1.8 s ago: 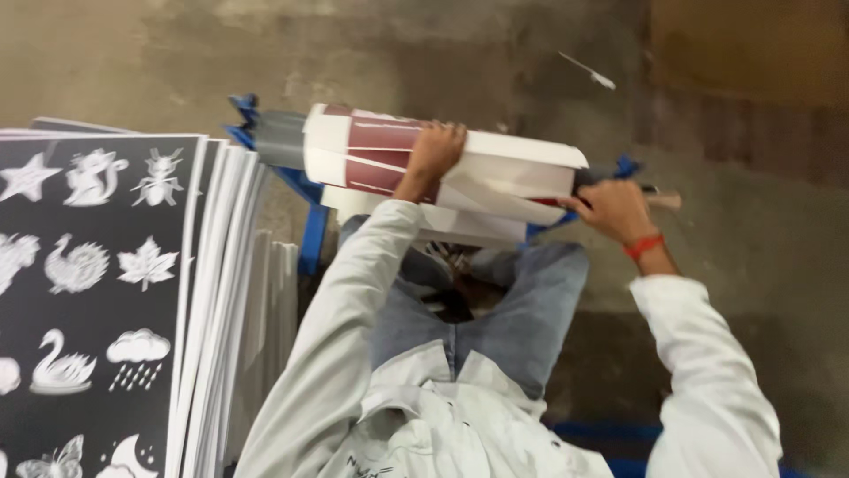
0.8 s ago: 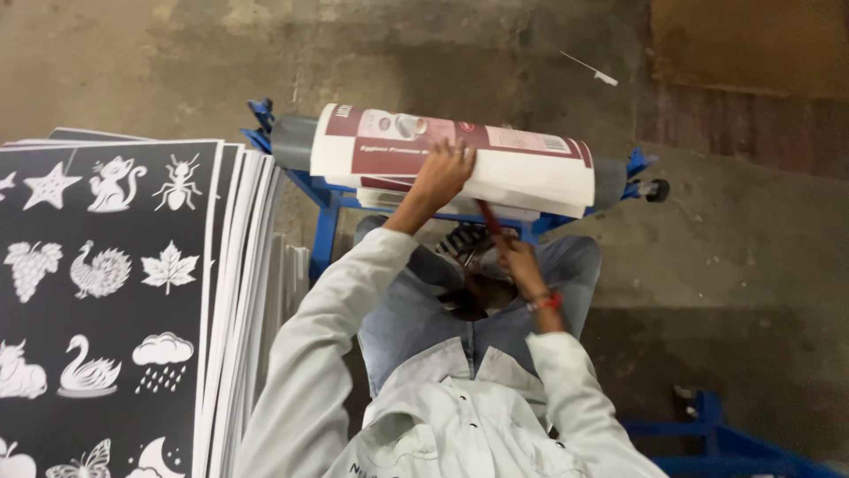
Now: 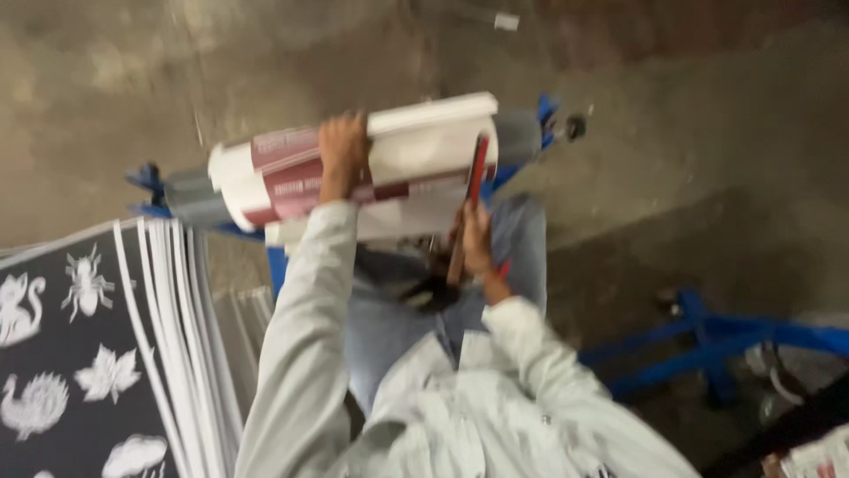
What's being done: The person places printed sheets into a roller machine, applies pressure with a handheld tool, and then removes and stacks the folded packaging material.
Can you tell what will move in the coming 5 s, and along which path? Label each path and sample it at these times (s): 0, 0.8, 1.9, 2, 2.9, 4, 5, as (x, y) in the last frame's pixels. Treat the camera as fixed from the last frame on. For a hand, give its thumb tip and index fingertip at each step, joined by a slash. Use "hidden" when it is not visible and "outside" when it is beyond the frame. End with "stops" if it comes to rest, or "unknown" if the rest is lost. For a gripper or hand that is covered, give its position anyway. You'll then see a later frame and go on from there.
red blade tool with wooden handle: (470, 208) (386, 227) (461, 192) (429, 202) (462, 226) (406, 237) (401, 232)
left hand: (368, 143)/(361, 119) (368, 147)/(368, 141) (371, 151)/(368, 126) (370, 151)/(369, 126) (370, 149)/(359, 125) (369, 164)/(367, 143) (380, 150)/(362, 133)
right hand: (469, 201)/(460, 209) (379, 202)/(377, 210) (468, 168)/(461, 170) (435, 177)/(433, 174) (459, 212)/(454, 219) (402, 207)/(401, 217) (406, 213)/(402, 218)

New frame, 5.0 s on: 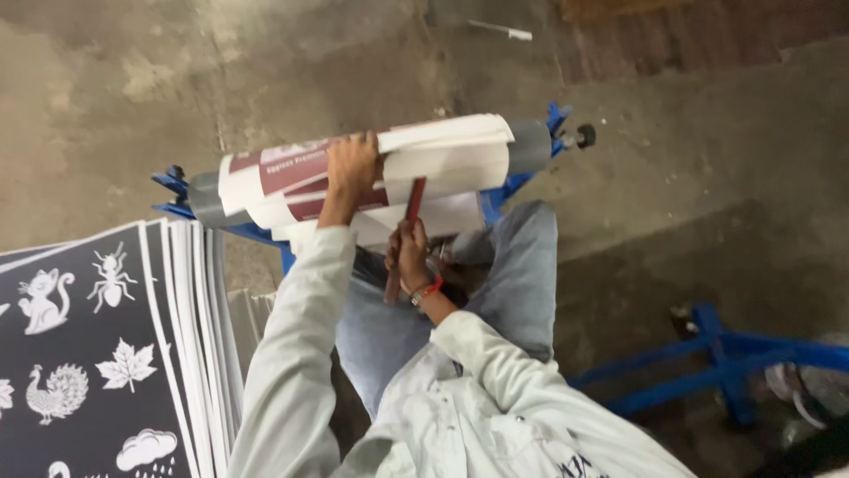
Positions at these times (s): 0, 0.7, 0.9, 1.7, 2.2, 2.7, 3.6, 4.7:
red blade tool with wooden handle: (405, 239) (442, 221) (484, 217) (470, 236) (410, 226) (463, 231) (490, 202) (436, 222)
bundle of printed biscuit packaging sheets: (367, 154) (365, 155) (366, 156) (369, 154) (369, 156) (368, 160) (352, 155) (353, 126)
left hand: (386, 158)/(369, 141) (374, 169)/(369, 141) (375, 169)/(369, 138) (384, 156)/(373, 148) (386, 161)/(377, 146) (379, 171)/(372, 155) (369, 162)/(356, 139) (370, 145)/(358, 124)
right hand: (411, 221)/(406, 226) (442, 203)/(438, 212) (487, 192)/(484, 202) (471, 228)/(465, 237) (414, 201)/(408, 209) (457, 210)/(452, 218) (490, 192)/(482, 199) (435, 222)/(432, 233)

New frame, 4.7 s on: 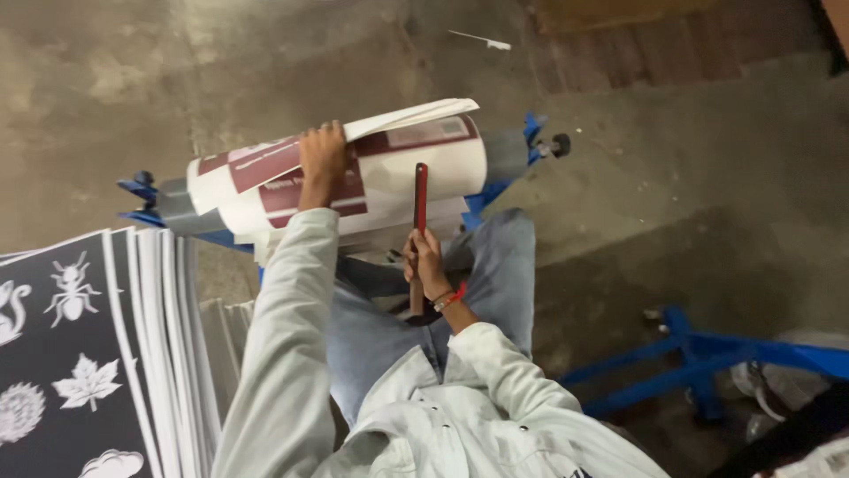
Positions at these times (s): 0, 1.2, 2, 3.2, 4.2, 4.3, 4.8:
red blade tool with wooden handle: (419, 239) (438, 238) (426, 220) (448, 232) (439, 263) (454, 266) (480, 315)
bundle of printed biscuit packaging sheets: (334, 143) (356, 169) (352, 168) (357, 160) (364, 181) (365, 191) (350, 181)
left hand: (352, 162)/(339, 142) (362, 172)/(352, 146) (353, 176)/(351, 151) (355, 165)/(350, 137) (362, 198)/(361, 169) (374, 219)/(361, 179) (351, 187)/(351, 176)
right hand: (419, 239)/(415, 250) (422, 221)/(420, 230) (423, 194)/(416, 204) (420, 222)/(420, 235) (414, 231)/(411, 238) (428, 230)/(426, 242) (457, 311)/(457, 309)

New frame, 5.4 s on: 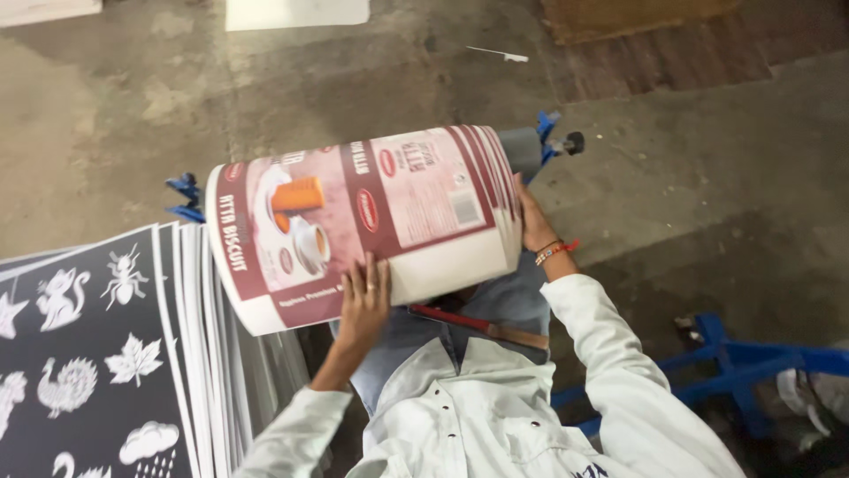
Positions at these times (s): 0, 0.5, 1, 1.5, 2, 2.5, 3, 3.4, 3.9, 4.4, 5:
bundle of printed biscuit packaging sheets: (365, 219) (361, 227) (368, 218) (355, 234) (346, 231) (349, 230) (358, 259) (339, 288) (359, 294) (362, 260) (303, 150)
left hand: (378, 291)/(380, 260) (235, 272)/(212, 270) (267, 249)/(251, 243) (228, 319)/(259, 278) (332, 304)/(342, 291) (341, 301)/(344, 286) (301, 351)/(305, 335) (262, 382)/(277, 369) (269, 344)/(295, 318) (264, 348)/(261, 316) (214, 274)/(172, 287)
right hand: (518, 189)/(502, 195) (480, 253)/(476, 239) (468, 232)/(464, 223) (456, 255)/(451, 251) (427, 277)/(420, 272) (464, 181)/(456, 179) (473, 261)/(460, 253) (470, 366)/(474, 387) (431, 233)/(417, 227) (461, 191)/(447, 182) (470, 125)/(478, 101)

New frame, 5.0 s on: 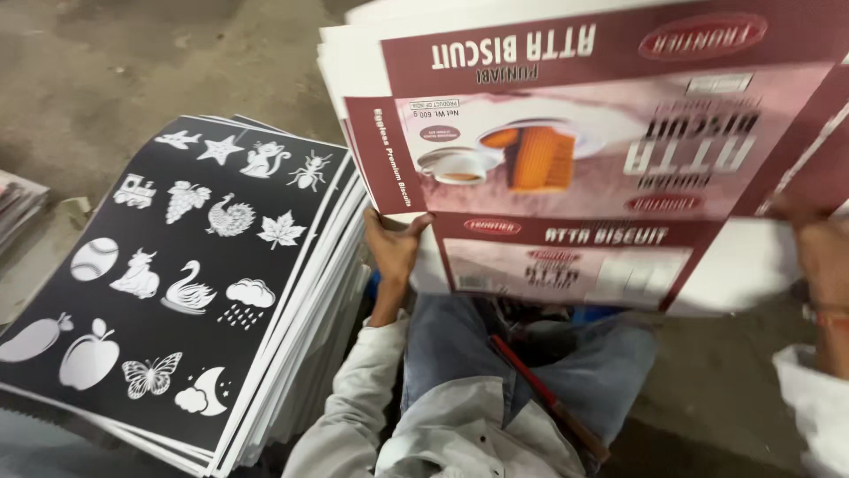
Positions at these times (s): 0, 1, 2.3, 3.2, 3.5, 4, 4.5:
bundle of printed biscuit packaging sheets: (570, 166) (567, 218) (631, 227) (608, 213) (596, 197) (584, 220) (612, 235)
left hand: (433, 217)/(396, 208) (545, 297)/(546, 294) (643, 189)/(613, 134) (482, 149)/(477, 147) (436, 169)/(432, 164) (427, 166)/(427, 170) (453, 205)/(447, 184)
right hand: (732, 231)/(751, 215) (543, 233)/(564, 184) (660, 271)/(659, 269) (723, 291)/(721, 288) (767, 300)/(766, 294) (771, 286)/(772, 270) (697, 330)/(716, 309)

